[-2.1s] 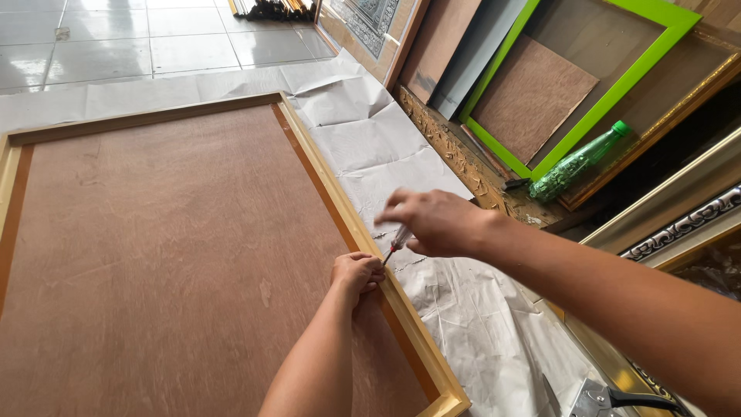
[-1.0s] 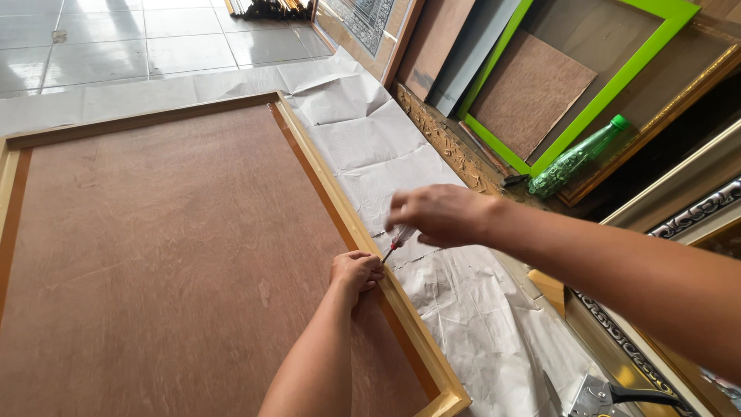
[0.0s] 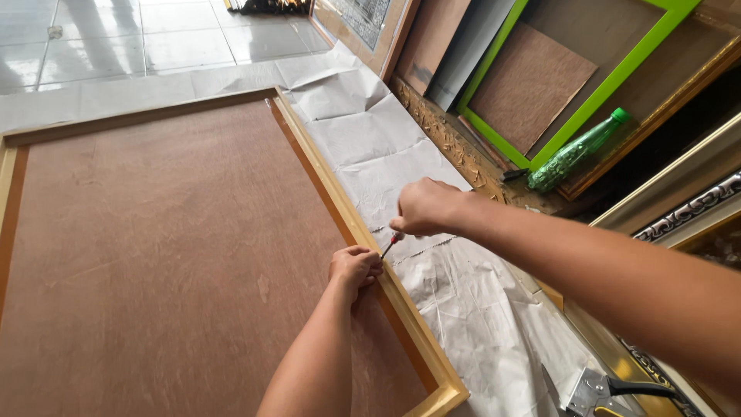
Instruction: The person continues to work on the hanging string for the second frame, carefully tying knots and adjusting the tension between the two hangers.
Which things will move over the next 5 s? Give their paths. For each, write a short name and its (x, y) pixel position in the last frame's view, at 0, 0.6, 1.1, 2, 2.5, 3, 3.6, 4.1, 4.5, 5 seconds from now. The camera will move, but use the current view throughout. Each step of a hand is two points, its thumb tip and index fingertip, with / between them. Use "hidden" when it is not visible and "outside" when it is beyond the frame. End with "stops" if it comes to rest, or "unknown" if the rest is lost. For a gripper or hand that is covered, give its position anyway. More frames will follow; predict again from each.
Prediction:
screwdriver with clear and red handle: (396, 236) (399, 237) (395, 237) (396, 236) (397, 239) (390, 246) (394, 241) (396, 238) (390, 244) (383, 251)
right hand: (389, 228)/(409, 237) (397, 222)/(407, 223) (391, 228)/(405, 224) (419, 233)/(390, 224) (398, 232)/(407, 240) (392, 235)/(390, 237) (399, 239)/(397, 241) (399, 233)/(390, 234) (419, 234)/(396, 237) (380, 240)/(379, 224)

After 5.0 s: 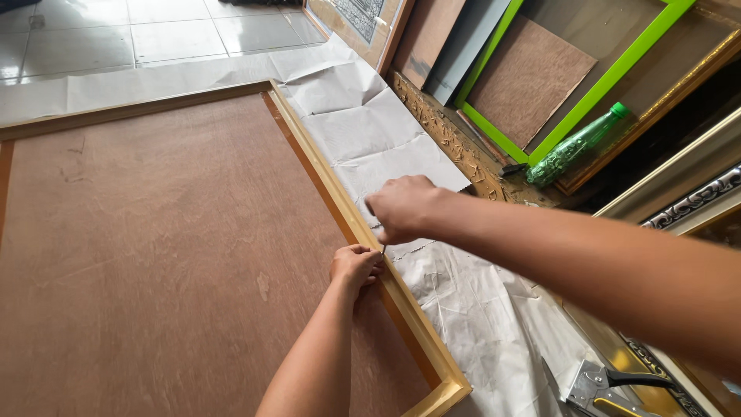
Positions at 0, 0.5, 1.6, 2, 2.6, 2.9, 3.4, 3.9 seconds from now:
screwdriver with clear and red handle: (384, 247) (403, 237) (395, 241) (401, 234) (404, 234) (390, 241) (396, 243) (401, 235)
right hand: (381, 236)/(380, 219) (404, 222)/(405, 229) (396, 236)/(400, 239) (421, 232)/(400, 224) (413, 242)/(394, 212) (391, 236)/(386, 240) (420, 227)/(408, 244) (426, 226)/(404, 230)

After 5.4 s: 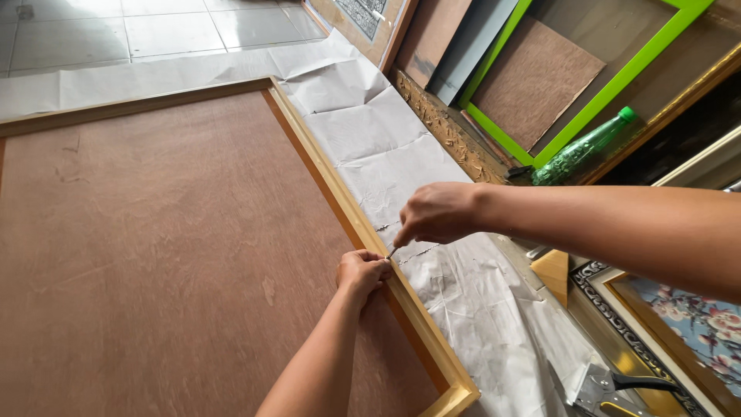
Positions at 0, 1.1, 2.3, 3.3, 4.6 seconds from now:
screwdriver with clear and red handle: (395, 248) (398, 248) (410, 237) (440, 257) (445, 250)
left hand: (388, 265)/(385, 263) (391, 266)/(387, 263) (389, 262)/(384, 259) (385, 274)/(383, 258) (398, 302)/(386, 262)
right hand: (417, 235)/(408, 243) (419, 232)/(408, 243) (412, 233)/(416, 208) (446, 269)/(452, 260) (452, 263)/(455, 253)

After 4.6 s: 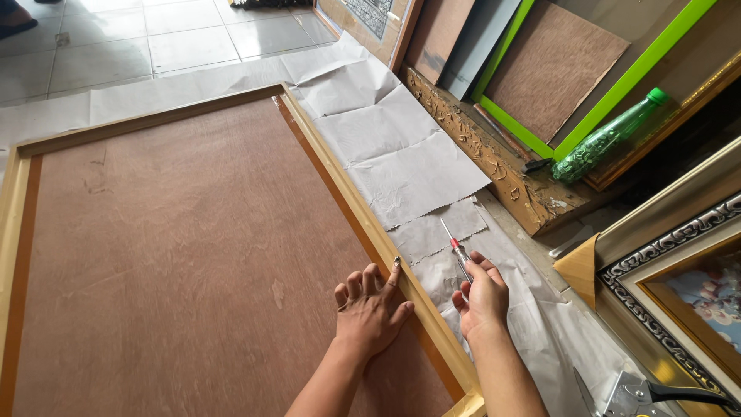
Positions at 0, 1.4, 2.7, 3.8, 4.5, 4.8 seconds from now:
left hand: (411, 305)/(398, 265) (417, 302)/(395, 258) outside outside (425, 380)/(410, 338) (452, 396)/(435, 352)
right hand: (467, 264)/(470, 254) (458, 300)/(446, 281) outside (419, 343)/(416, 317) (429, 298)/(425, 283) (450, 317)/(446, 302)

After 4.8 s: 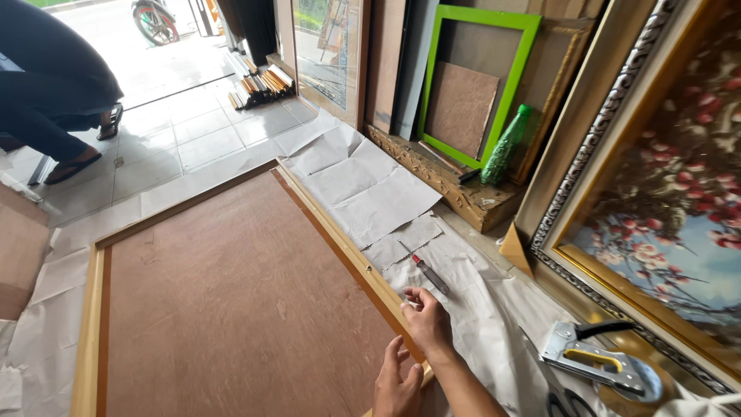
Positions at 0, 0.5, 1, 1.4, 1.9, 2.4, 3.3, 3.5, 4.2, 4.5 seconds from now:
black spool of white string: hidden hidden outside outside outside (545, 405) outside stops
length of white hanging string: hidden hidden hidden hidden hidden hidden hidden (364, 385) outside outside
left hand: (416, 367)/(403, 338) (563, 402)/(573, 387) outside outside/(615, 414) (594, 402)/(585, 374) (559, 366)/(510, 345) (461, 389)/(472, 390) (333, 361)/(351, 365) outside outside
right hand: (404, 305)/(403, 295) (568, 369)/(563, 358) outside outside outside (543, 328)/(523, 319) (416, 339)/(423, 351) (380, 353)/(383, 395) outside outside

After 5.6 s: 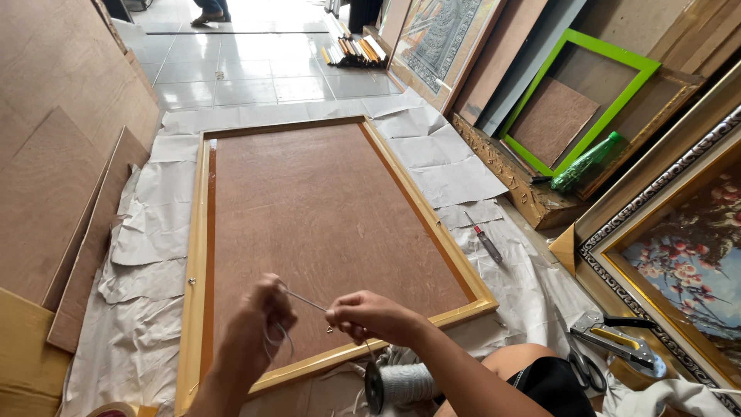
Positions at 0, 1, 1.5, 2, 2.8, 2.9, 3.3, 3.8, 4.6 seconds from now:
length of white hanging string: (307, 301) (280, 304) (324, 312) (271, 303) (324, 323) (324, 323) (306, 275) (365, 278) (307, 228)
left hand: (277, 278)/(278, 293) (179, 281)/(179, 306) (317, 285)/(317, 313) (179, 285)/(195, 291) (335, 306)/(331, 328) (313, 293)/(306, 315) (189, 270)/(232, 287) (344, 270)/(349, 282) (115, 288)/(105, 288)
right hand: (328, 319)/(332, 329) (357, 315)/(365, 325) (329, 292)/(334, 305) (355, 320)/(359, 331) (321, 291)/(331, 315) (325, 290)/(331, 310) (396, 280)/(396, 291) (369, 258)/(375, 266) (445, 203)/(448, 219)

